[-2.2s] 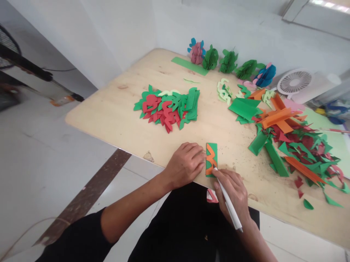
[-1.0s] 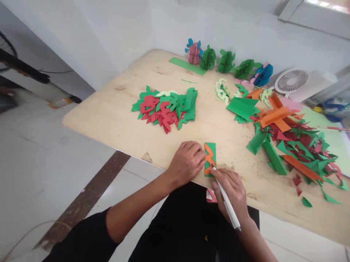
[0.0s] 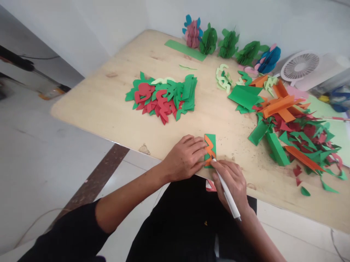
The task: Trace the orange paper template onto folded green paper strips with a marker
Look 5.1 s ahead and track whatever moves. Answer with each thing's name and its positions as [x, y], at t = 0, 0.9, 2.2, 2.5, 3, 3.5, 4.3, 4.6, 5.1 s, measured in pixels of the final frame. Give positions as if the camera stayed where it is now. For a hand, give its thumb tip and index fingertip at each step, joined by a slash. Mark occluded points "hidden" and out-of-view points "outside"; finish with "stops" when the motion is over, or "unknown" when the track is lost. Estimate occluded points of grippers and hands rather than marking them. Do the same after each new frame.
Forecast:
white marker pen: [227, 191] [244, 186] [234, 187] [235, 187] [238, 185] [240, 184] [238, 186] stops
right hand: [217, 172]/[209, 162] [218, 170]/[216, 170] [213, 172]/[211, 173] [213, 171]/[212, 172] [217, 169]/[216, 171] [219, 166]/[218, 170] [217, 169]/[215, 171] stops

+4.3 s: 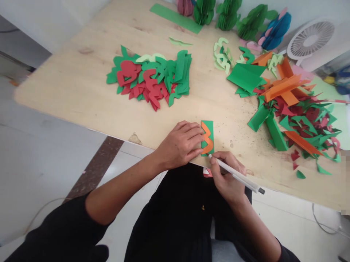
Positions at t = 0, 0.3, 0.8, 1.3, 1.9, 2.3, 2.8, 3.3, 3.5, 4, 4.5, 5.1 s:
white marker pen: [236, 174] [236, 174] [236, 174] [235, 174] [233, 174] [235, 174] [240, 172] [241, 171] [241, 171] [241, 170] [240, 166] [245, 163]
right hand: [215, 157]/[213, 159] [215, 158]/[213, 159] [214, 159]/[212, 161] [214, 159]/[211, 161] [212, 159]/[209, 162] [215, 158]/[212, 161] [218, 156]/[216, 159] [219, 155]/[217, 157] [220, 155]/[218, 158] [220, 152]/[219, 155] [221, 150]/[219, 152] [224, 147]/[222, 146]

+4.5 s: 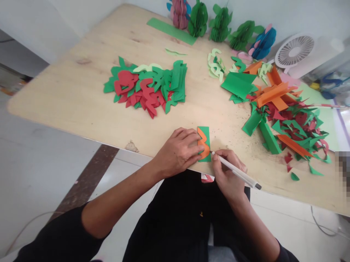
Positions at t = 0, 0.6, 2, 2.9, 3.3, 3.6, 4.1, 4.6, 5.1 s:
white marker pen: [236, 170] [240, 167] [232, 180] [231, 172] [220, 171] [220, 177] [212, 175] stops
orange wavy paper template: [203, 143] [203, 144] [207, 154] [212, 149] [206, 148] stops
left hand: [200, 154]/[203, 151] [200, 154]/[202, 151] [200, 144]/[197, 149] [200, 136]/[209, 135] [200, 152]/[206, 148] [197, 153]/[205, 148] [201, 153]/[204, 152] [203, 147]/[205, 149] [205, 145]/[206, 150]
right hand: [217, 155]/[215, 157] [220, 152]/[218, 151] [222, 162]/[219, 154] [219, 155]/[216, 149] [213, 153]/[211, 148] [215, 160]/[213, 152] [213, 162]/[207, 151] stops

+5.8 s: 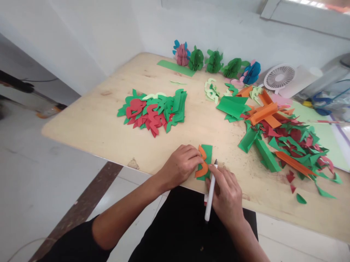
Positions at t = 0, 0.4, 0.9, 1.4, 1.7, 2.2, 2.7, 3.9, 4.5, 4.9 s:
white marker pen: [211, 192] [211, 191] [211, 191] [211, 191] [211, 191] [210, 191] [210, 192] [219, 200] stops
left hand: [201, 161]/[202, 166] [202, 161]/[203, 166] [204, 161]/[205, 166] [205, 162]/[205, 166] [206, 162]/[205, 166] [205, 161]/[204, 167] [205, 161]/[205, 166] [203, 160]/[204, 164] [197, 164]/[203, 163] [196, 169]/[204, 161]

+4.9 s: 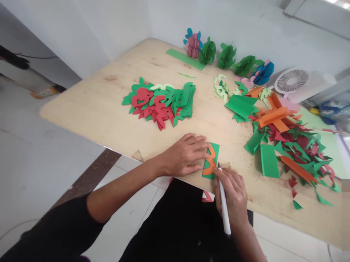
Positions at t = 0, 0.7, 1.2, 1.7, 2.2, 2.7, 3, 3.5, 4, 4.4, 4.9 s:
left hand: [202, 167]/[210, 160] [196, 167]/[207, 159] [196, 167]/[207, 159] [199, 167]/[211, 153] [203, 169]/[210, 154] [210, 170]/[212, 154] [210, 170]/[212, 154] [210, 170]/[212, 155] [209, 171]/[211, 156] [208, 171]/[211, 156] [201, 171]/[211, 160]

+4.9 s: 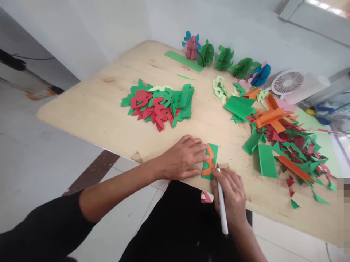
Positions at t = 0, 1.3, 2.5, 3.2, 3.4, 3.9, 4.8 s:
white marker pen: [221, 201] [221, 201] [239, 196] [232, 165] [231, 165] [229, 167] [232, 173]
left hand: [200, 171]/[209, 160] [194, 170]/[206, 161] stops
right hand: [219, 184]/[211, 173] [219, 181]/[211, 172] [220, 173]/[216, 163] [212, 152]/[211, 152] [211, 152]/[211, 153] [210, 152]/[210, 153] [212, 156]/[213, 158]

